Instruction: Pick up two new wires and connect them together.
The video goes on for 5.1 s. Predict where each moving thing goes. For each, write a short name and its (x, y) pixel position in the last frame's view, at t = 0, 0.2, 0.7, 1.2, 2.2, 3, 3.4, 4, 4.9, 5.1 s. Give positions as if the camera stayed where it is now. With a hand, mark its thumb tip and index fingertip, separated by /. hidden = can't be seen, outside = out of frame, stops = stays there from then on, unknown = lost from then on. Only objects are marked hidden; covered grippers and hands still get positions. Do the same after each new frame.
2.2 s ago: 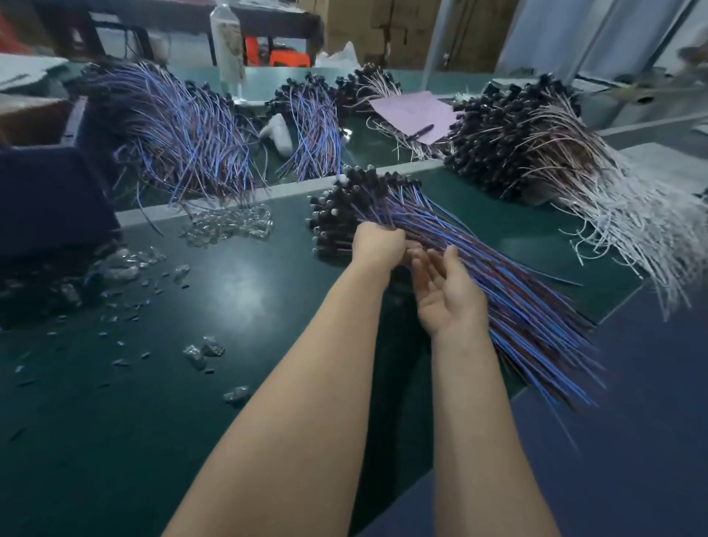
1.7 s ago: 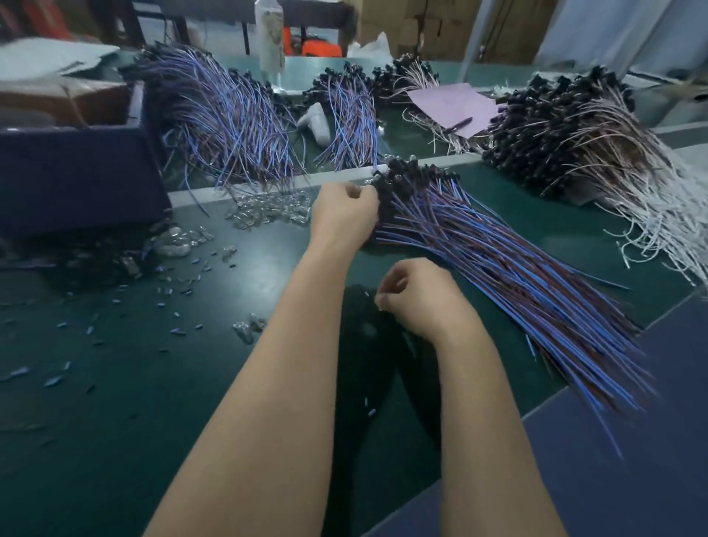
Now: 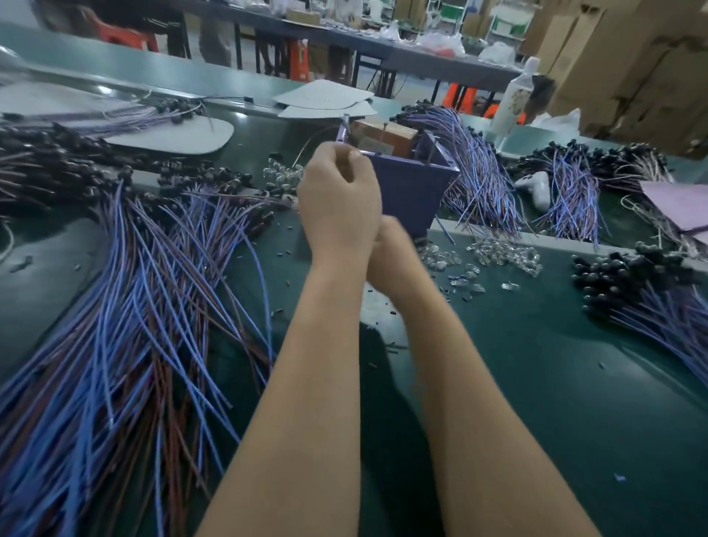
blue and brown wire pair with black socket: hidden (350, 206) (386, 258) (431, 240) (471, 253) (524, 229) (526, 240) (493, 263) (491, 265) (525, 262)
blue and brown wire pair with black socket: hidden (306, 221) (310, 247) (399, 247) (328, 270) stops
left hand: (349, 147)/(360, 151) (415, 196)/(405, 236) (329, 231)/(355, 237) (380, 218)/(391, 238) (445, 255)/(451, 234) (539, 205)/(545, 205) (523, 214)/(520, 212) (489, 255)/(490, 258) (483, 257)/(480, 264) (462, 246)/(452, 260)
right hand: (346, 231)/(340, 242) (430, 221)/(416, 234) (459, 282)/(446, 297) (575, 283)/(563, 275) (585, 249)/(581, 241) (467, 254)/(466, 231) (539, 233)/(503, 235) (512, 239)/(482, 262) (505, 240)/(480, 242) (574, 253)/(549, 258)

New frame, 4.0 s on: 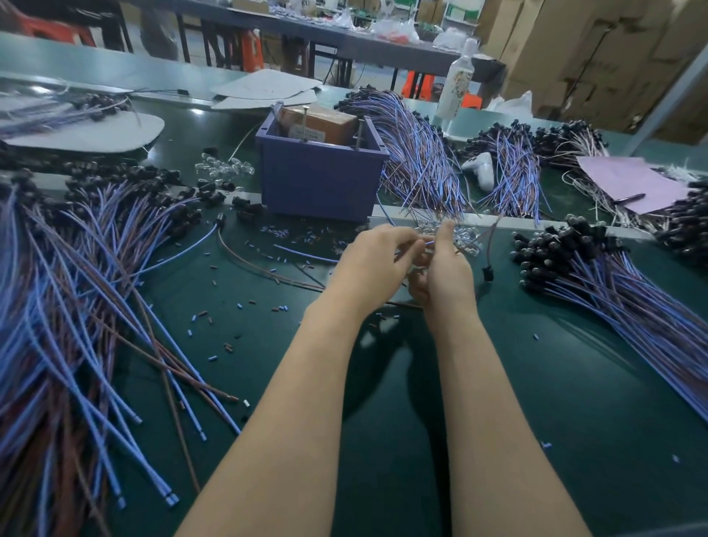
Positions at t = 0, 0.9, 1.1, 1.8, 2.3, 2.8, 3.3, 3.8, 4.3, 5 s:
blue and brown wire pair with black socket: (426, 246) (425, 249) (456, 242) (473, 226) (477, 237) (482, 236) (485, 241) (484, 258) (388, 250) (381, 252)
left hand: (420, 239)/(424, 241) (415, 240)/(414, 248) (394, 231)/(387, 246) (382, 228)/(383, 233) (367, 229)/(379, 232) (383, 229)/(385, 239) (394, 236)/(393, 255) (360, 231)/(356, 220) (317, 200)/(336, 200) (371, 220)/(386, 226)
right hand: (443, 221)/(416, 246) (436, 222)/(412, 226) (502, 230)/(478, 237) (433, 223)/(437, 229) (425, 228)/(431, 231) (419, 228)/(421, 232) (422, 234)/(422, 235) (421, 230)/(427, 232) (369, 226)/(358, 249) (372, 241)/(371, 272)

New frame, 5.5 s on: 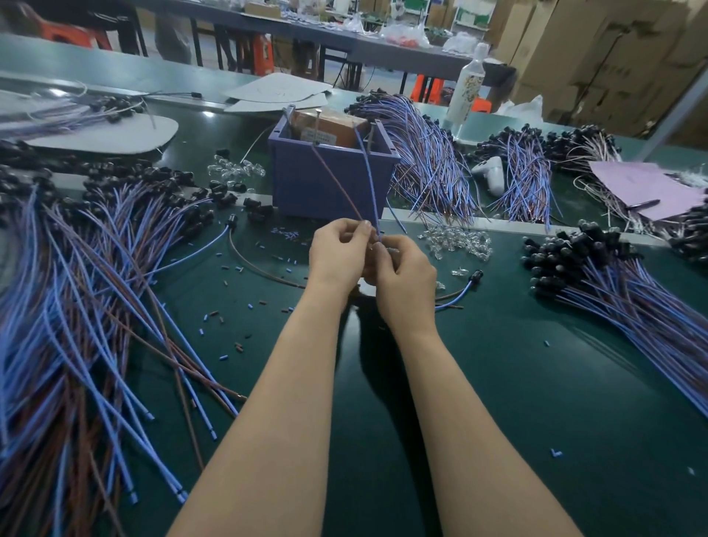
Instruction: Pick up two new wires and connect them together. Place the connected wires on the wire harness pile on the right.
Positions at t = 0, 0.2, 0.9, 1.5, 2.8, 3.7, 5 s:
blue and brown wire pair with black socket: (382, 260) (388, 262) (375, 267) (374, 266) (377, 265) (374, 256) (703, 374)
left hand: (364, 222)/(373, 233) (342, 219)/(355, 229) (341, 219)/(355, 228) (337, 217)/(349, 228) (343, 218)/(352, 230) (361, 214)/(379, 221) (633, 295)/(607, 310)
right hand: (379, 243)/(370, 246) (392, 238)/(389, 231) (374, 247)/(374, 232) (373, 248)/(371, 232) (379, 249)/(375, 235) (373, 242)/(363, 229) (659, 325)/(639, 323)

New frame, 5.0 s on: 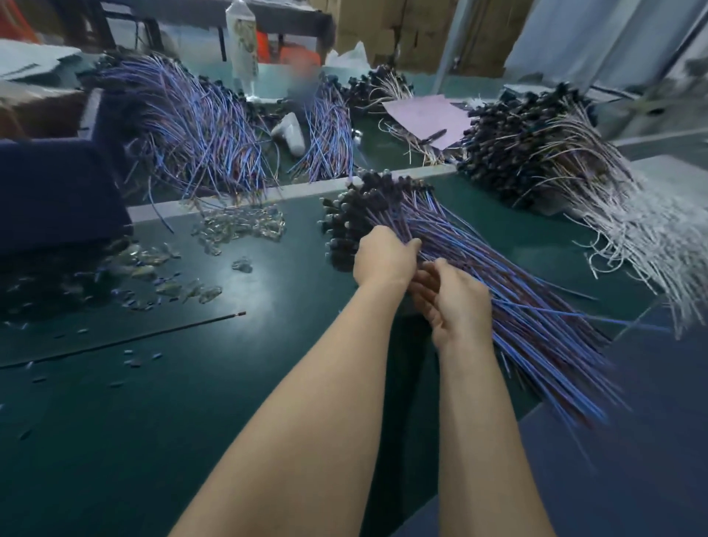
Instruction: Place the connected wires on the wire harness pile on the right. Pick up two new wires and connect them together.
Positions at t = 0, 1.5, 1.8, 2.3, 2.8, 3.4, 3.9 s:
blue and brown wire pair with black socket: (55, 355) (55, 355) (184, 347) (171, 152) (244, 201) (278, 211) (273, 175)
left hand: (417, 236)/(401, 257) outside outside outside/(62, 259) (113, 225)/(123, 265) (73, 271)/(82, 282) (96, 260)/(89, 286)
right hand: (437, 261)/(419, 266) outside outside (6, 93)/outside (199, 179)/(167, 197) (178, 225)/(168, 236) (128, 232)/(119, 244)

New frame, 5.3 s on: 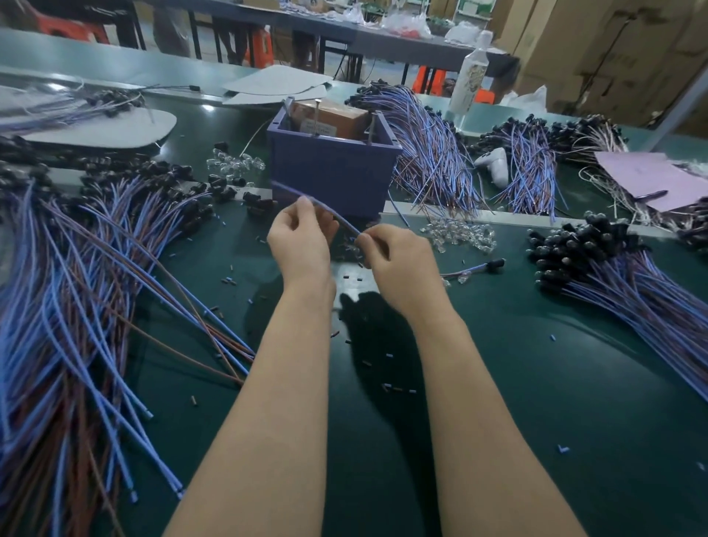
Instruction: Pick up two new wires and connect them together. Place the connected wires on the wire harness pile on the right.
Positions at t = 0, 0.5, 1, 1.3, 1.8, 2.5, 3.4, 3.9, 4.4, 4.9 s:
blue and brown wire pair with black socket: (382, 246) (389, 256) (396, 263) (390, 263) (387, 257) (379, 253) (379, 253) (379, 255) (392, 246) (689, 180)
left hand: (304, 198)/(320, 203) (358, 213)/(371, 219) (339, 217)/(348, 204) (352, 204)/(355, 195) (345, 212)/(330, 185) (343, 213)/(332, 186) (344, 211)/(334, 184) (346, 212)/(336, 185) (363, 189)/(380, 196) (611, 180)/(612, 260)
right hand: (361, 234)/(355, 242) (386, 221)/(376, 226) (393, 231)/(398, 213) (397, 230)/(394, 228) (387, 238)/(392, 208) (378, 244)/(372, 225) (373, 244)/(364, 226) (372, 243)/(364, 225) (379, 223)/(363, 210) outside

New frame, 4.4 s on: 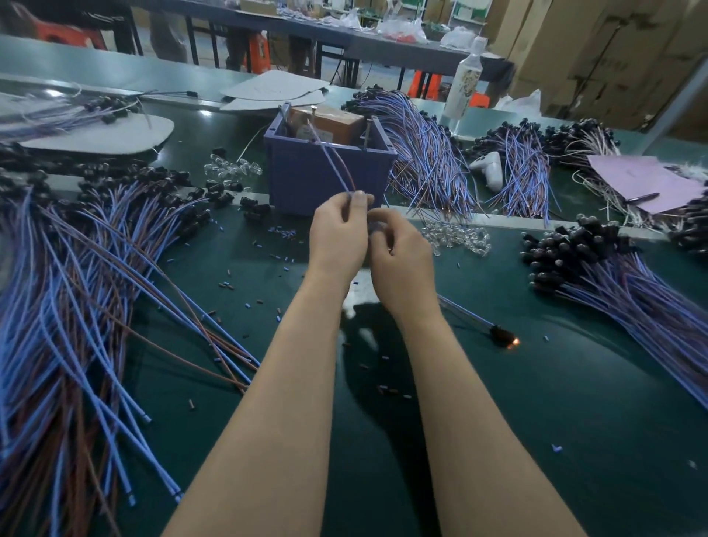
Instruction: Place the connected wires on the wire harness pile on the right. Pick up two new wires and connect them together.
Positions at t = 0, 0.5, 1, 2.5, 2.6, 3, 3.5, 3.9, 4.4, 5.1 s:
blue and brown wire pair with black socket: (387, 249) (697, 183) (677, 321) hidden hidden hidden hidden hidden hidden hidden
blue and brown wire pair with black socket: hidden hidden hidden hidden (277, 343) (498, 174) (485, 213) (492, 230) (487, 235) (466, 269)
left hand: (358, 194)/(374, 201) (598, 184)/(600, 262) (622, 273)/(639, 300) (186, 134)/(194, 123) (185, 126)/(189, 114) (417, 200)/(419, 224) (382, 230)/(387, 240) (388, 232)/(389, 245) (379, 229)/(382, 248) (392, 216)/(397, 222)
right hand: (374, 227)/(358, 214) outside/(703, 174) outside/(705, 327) unknown

